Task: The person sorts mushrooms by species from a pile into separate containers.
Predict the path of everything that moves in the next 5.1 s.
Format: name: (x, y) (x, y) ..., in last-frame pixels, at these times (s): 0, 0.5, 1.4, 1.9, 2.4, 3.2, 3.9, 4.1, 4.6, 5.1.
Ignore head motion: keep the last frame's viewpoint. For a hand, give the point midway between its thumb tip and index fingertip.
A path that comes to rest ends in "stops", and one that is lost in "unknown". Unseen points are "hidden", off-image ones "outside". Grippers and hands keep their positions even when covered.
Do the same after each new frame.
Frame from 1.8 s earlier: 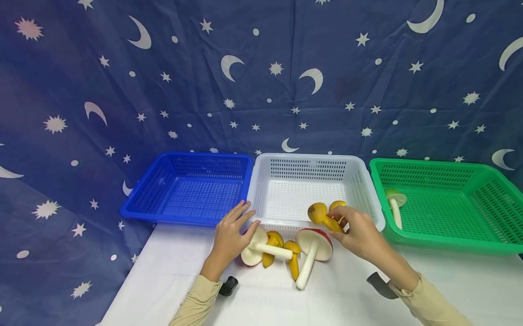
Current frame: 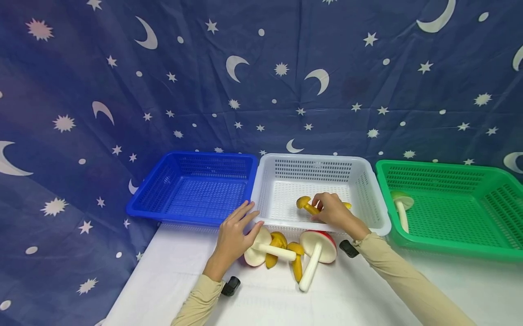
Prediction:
yellow mushroom with brownish cap: (308, 206) (305, 218) stops
yellow mushroom: (275, 248) (275, 248) (275, 248) (275, 248) (275, 249) (280, 248) (284, 249) (287, 250) (302, 248) (292, 224)
red-capped mushroom with white stem: (265, 248) (265, 248) (265, 248) (265, 248) (265, 248) (269, 243) (281, 259) stops
left hand: (260, 218) (260, 218) (256, 226) (261, 249) (271, 261) (282, 256) (278, 259) (280, 259) (293, 257) (284, 234)
right hand: (311, 212) (318, 211) (358, 217) (374, 220) (379, 219) stops

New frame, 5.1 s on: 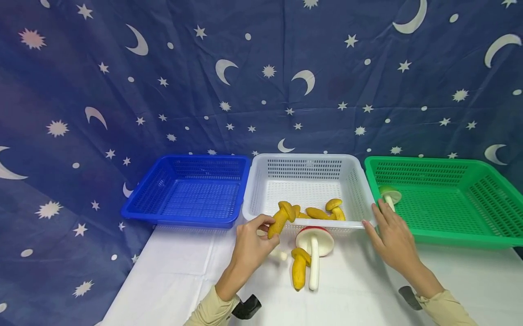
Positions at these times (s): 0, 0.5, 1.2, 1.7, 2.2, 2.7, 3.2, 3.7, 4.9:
yellow mushroom: (281, 219) (276, 204) (278, 196) (277, 201) (279, 211) stops
left hand: (275, 229) (270, 214) (273, 204) (272, 207) (274, 206) (276, 206) (278, 221) (283, 238) (304, 270)

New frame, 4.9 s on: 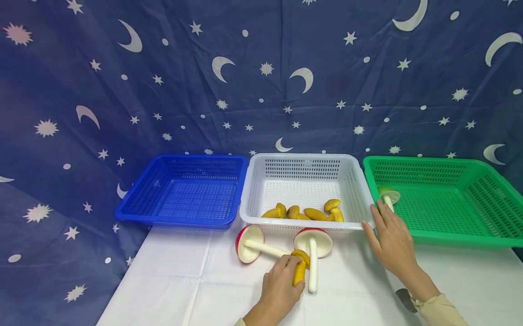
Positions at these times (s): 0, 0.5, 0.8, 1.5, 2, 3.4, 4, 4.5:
yellow mushroom: (300, 268) (300, 267) (300, 265) (283, 224) (273, 204) (272, 191) (275, 194) (275, 195)
left hand: (302, 272) (298, 273) (298, 271) (281, 230) (271, 208) (269, 196) stops

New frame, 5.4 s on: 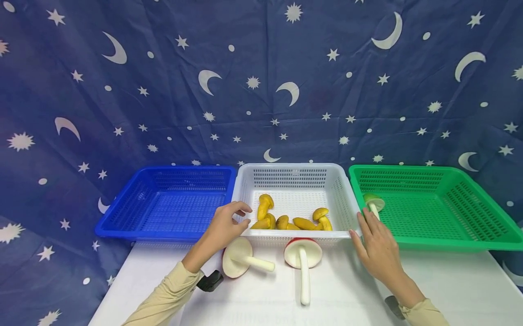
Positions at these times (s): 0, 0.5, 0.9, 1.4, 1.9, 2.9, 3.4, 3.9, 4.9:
red-capped mushroom with white stem: (246, 260) (246, 260) (246, 260) (246, 262) (249, 267) (232, 258) (211, 234) (198, 220) (183, 212)
left hand: (249, 217) (235, 230) (228, 242) (231, 248) (237, 254) (223, 244) (201, 224) (187, 211) (172, 202)

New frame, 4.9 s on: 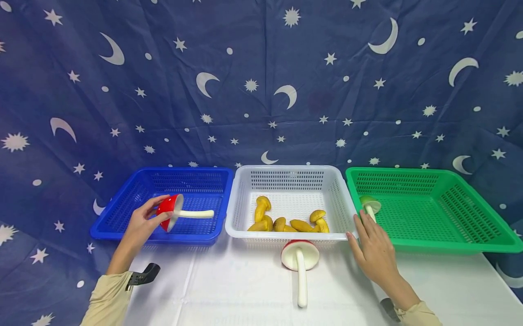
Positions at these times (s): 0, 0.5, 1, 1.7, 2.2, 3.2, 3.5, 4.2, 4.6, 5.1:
left hand: (169, 203) (171, 202) (174, 203) (170, 209) (171, 206) (190, 211) (206, 223) (254, 252) (277, 268) (297, 279)

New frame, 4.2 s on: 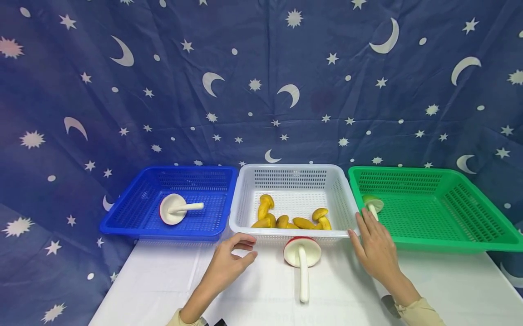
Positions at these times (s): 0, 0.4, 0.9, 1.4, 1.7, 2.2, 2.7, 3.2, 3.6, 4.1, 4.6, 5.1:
red-capped mushroom with white stem: (303, 261) (303, 261) (303, 261) (304, 261) (304, 261) (304, 264) (305, 265) (293, 258) (273, 239) (251, 222) (230, 206) (210, 201)
left hand: (257, 247) (279, 263) (298, 275) (305, 275) (306, 276) (304, 279) (298, 285) (280, 277) (259, 258) (235, 237) (217, 219) (196, 211)

